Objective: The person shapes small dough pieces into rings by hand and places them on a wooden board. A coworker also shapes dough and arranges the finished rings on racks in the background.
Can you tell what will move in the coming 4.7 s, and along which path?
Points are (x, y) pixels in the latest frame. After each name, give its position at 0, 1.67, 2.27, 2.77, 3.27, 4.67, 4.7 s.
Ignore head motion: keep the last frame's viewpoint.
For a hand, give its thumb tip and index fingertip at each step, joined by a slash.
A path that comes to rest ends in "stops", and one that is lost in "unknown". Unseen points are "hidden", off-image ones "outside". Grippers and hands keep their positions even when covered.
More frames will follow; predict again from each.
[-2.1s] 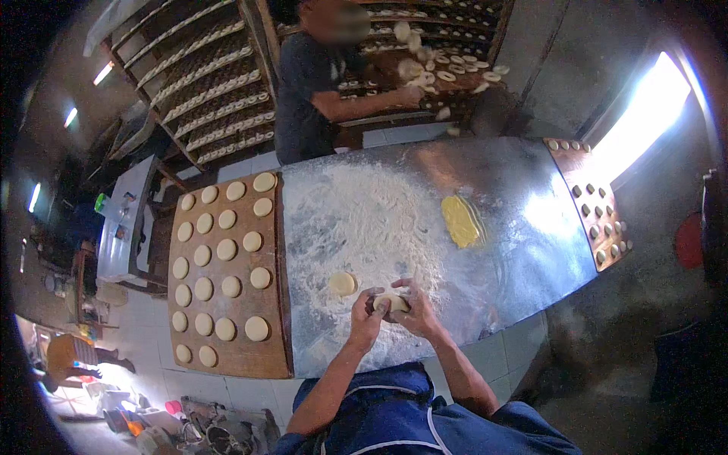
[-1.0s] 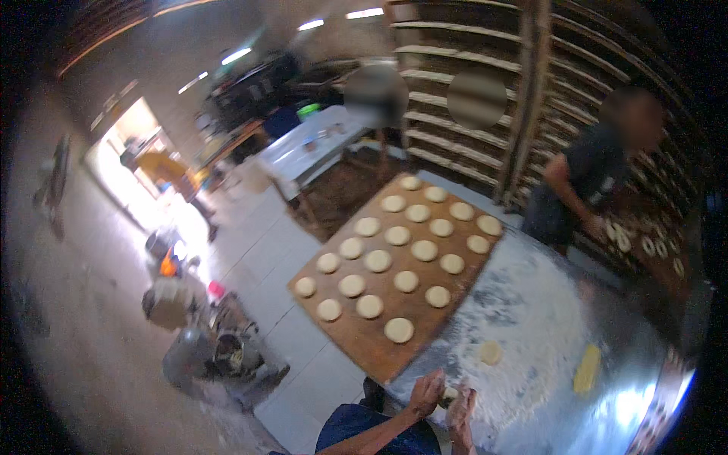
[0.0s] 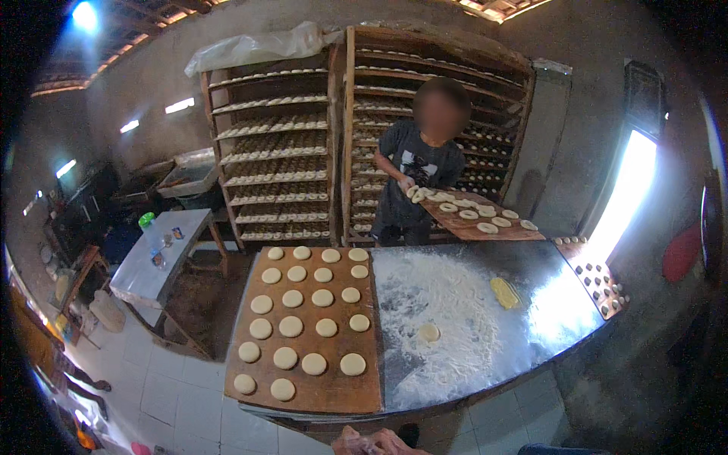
raw dough ring: hidden (385, 329) (385, 329) (385, 329) (381, 330) (371, 344) (371, 344)
raw dough ring: hidden (337, 316) (337, 316) (337, 316) (337, 316) (333, 344) (332, 343)
left hand: (358, 433)/(360, 437) (488, 387)/(482, 384) (266, 346)/(259, 343) (254, 325)/(248, 331) (366, 333)/(358, 321) (327, 367)/(330, 353) (327, 368)/(329, 353)
right hand: (359, 437)/(358, 444) (510, 380)/(503, 374) (418, 364)/(417, 349) (404, 370)/(406, 365) (392, 344)/(398, 340) (349, 365)/(344, 355) (348, 364)/(344, 354)

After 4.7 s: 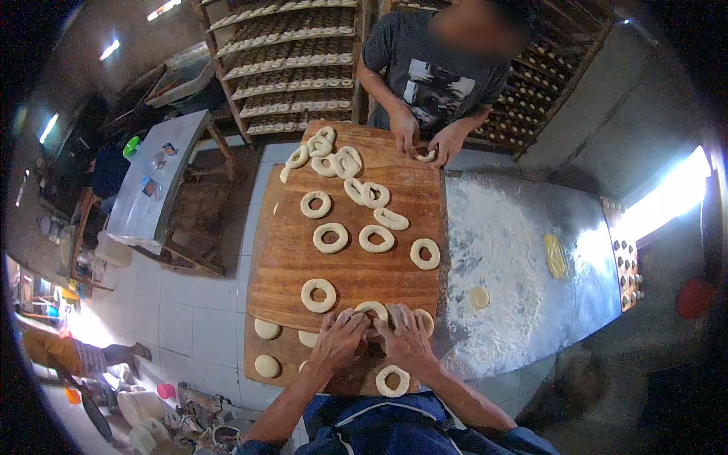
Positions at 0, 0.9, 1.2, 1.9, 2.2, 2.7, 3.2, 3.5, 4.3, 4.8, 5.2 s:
raw dough ring: (425, 254) (426, 250) (418, 280) (430, 305) (425, 319) (430, 313) (420, 282) stops
raw dough ring: (377, 239) (380, 235) (379, 241) (374, 256) (374, 256) (374, 256) (374, 256) (370, 256) (379, 278) stops
left hand: (361, 341)/(365, 324) (388, 262)/(385, 245) (381, 263)/(377, 251) (417, 285)/(416, 286) (405, 298)/(409, 307) (411, 283)/(411, 298) (408, 274)/(401, 268) (370, 278)/(369, 257) (360, 252)/(364, 260) (368, 253)/(368, 262) (370, 268)/(366, 261)
right hand: (387, 337)/(383, 324) (425, 271)/(426, 252) (419, 300)/(417, 283) (439, 299)/(430, 301) (416, 326)/(418, 302) (432, 313)/(425, 302) (433, 288)/(439, 272) (379, 283)/(373, 268) (397, 258)/(382, 277) (379, 282)/(384, 272) (393, 283)/(391, 266)

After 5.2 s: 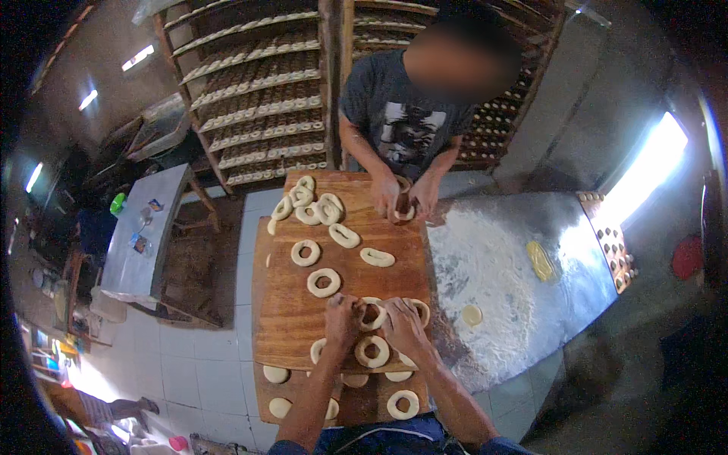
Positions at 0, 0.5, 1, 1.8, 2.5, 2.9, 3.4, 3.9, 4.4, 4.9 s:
raw dough ring: (324, 283) (310, 295) (278, 344) (274, 351) (274, 351) (274, 351) (274, 351) (275, 351) (281, 349) (281, 349)
raw dough ring: (305, 253) (305, 253) (305, 253) (305, 253) (305, 253) (305, 253) (305, 253) (285, 258) (281, 313) (280, 312)
raw dough ring: (377, 257) (377, 257) (377, 257) (352, 301) (342, 338) (337, 332) (332, 316) stops
left hand: (364, 309)/(358, 303) (257, 367)/(253, 364) (282, 342)/(277, 333) (357, 304)/(347, 277) (313, 322)/(330, 329) (312, 310)/(323, 322) (326, 309)/(319, 304) (263, 352)/(257, 347) (279, 308)/(270, 305) (254, 309)/(262, 305)
right hand: (388, 320)/(383, 304) (310, 316)/(308, 303) (303, 371)/(289, 358) (359, 283)/(358, 284) (348, 327)/(350, 330) (343, 332)/(344, 326) (349, 302)/(353, 282) (284, 269)/(289, 259) (309, 309)/(299, 297) (287, 309)/(284, 306)

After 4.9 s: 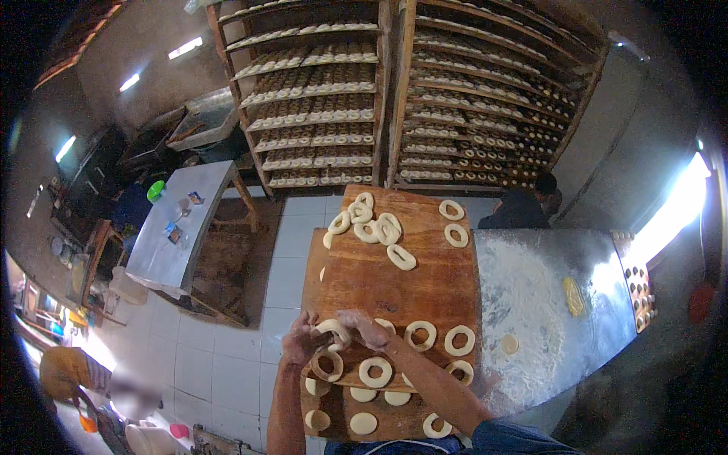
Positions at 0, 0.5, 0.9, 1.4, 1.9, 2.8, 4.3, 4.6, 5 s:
raw dough ring: (402, 257) (402, 257) (402, 257) (402, 257) (365, 290) (338, 292) hidden hidden hidden
left hand: (305, 327)/(311, 322) (322, 330)/(319, 318) (321, 323)/(313, 316) (317, 370)/(302, 358) (347, 312)/(334, 294) (332, 285)/(325, 268) (381, 280)/(383, 269) (382, 281)/(384, 271) (337, 285)/(337, 277)
right hand: (336, 328)/(331, 324) (361, 341)/(349, 328) (403, 271)/(403, 262) (384, 283)/(391, 271) (363, 291)/(364, 275) (339, 408)/(329, 388) outside outside outside

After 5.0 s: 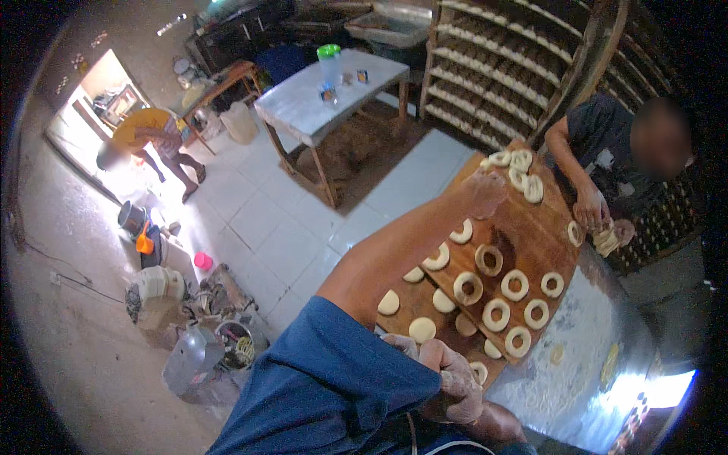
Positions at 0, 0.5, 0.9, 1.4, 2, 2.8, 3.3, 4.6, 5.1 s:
raw dough ring: hidden hidden hidden hidden hidden hidden hidden (594, 254) (589, 294)
raw dough ring: hidden hidden hidden hidden hidden hidden hidden (588, 265) (545, 301)
left hand: (493, 200)/(496, 195) (484, 205)/(489, 194) (452, 214)/(450, 206) (496, 227)/(495, 221) (479, 231)/(479, 225) (520, 268)/(533, 263) (530, 291)/(544, 285) (563, 269)/(565, 273) (552, 282)/(565, 282)
right hand: (438, 374)/(420, 376) (392, 384)/(374, 360) (469, 340)/(472, 331) (515, 326)/(518, 324) (523, 285)/(525, 274) (530, 286)/(533, 273) (548, 307)/(551, 292) (599, 255)/(594, 246) (594, 294)/(588, 285)

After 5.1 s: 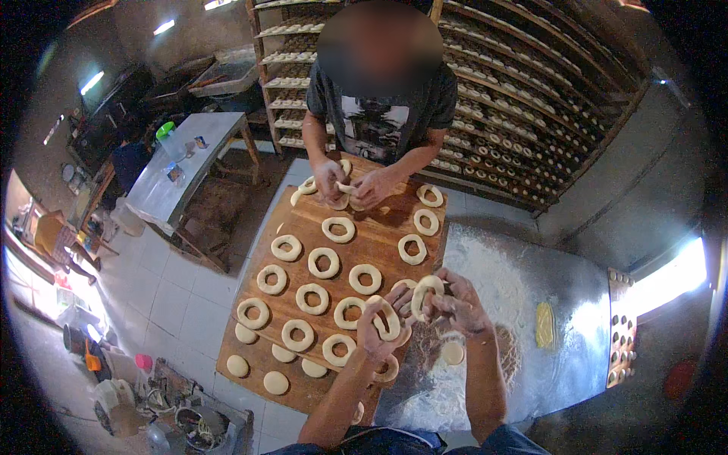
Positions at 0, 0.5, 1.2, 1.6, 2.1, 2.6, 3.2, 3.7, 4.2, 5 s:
raw dough ring: (427, 297) (383, 245) stops
raw dough ring: (383, 318) (332, 344) (330, 359) (330, 333) (385, 240) (392, 212) stops
left hand: (378, 299)/(405, 287) (341, 352)/(352, 326) (337, 372)/(353, 339) (336, 357)/(347, 312) (385, 241)/(385, 236) (336, 282)/(331, 270) (370, 258)/(370, 240) (347, 243)/(341, 225) (317, 284)/(318, 272) (314, 294)/(305, 285)
right hand: (429, 298)/(423, 286) (383, 262)/(380, 251) (395, 261)/(387, 253) (340, 339)/(349, 323) (394, 231)/(397, 225) (423, 251)/(423, 238) (416, 269)/(415, 253) (384, 264)/(377, 247) (424, 345)/(426, 334) (407, 361)/(404, 343)

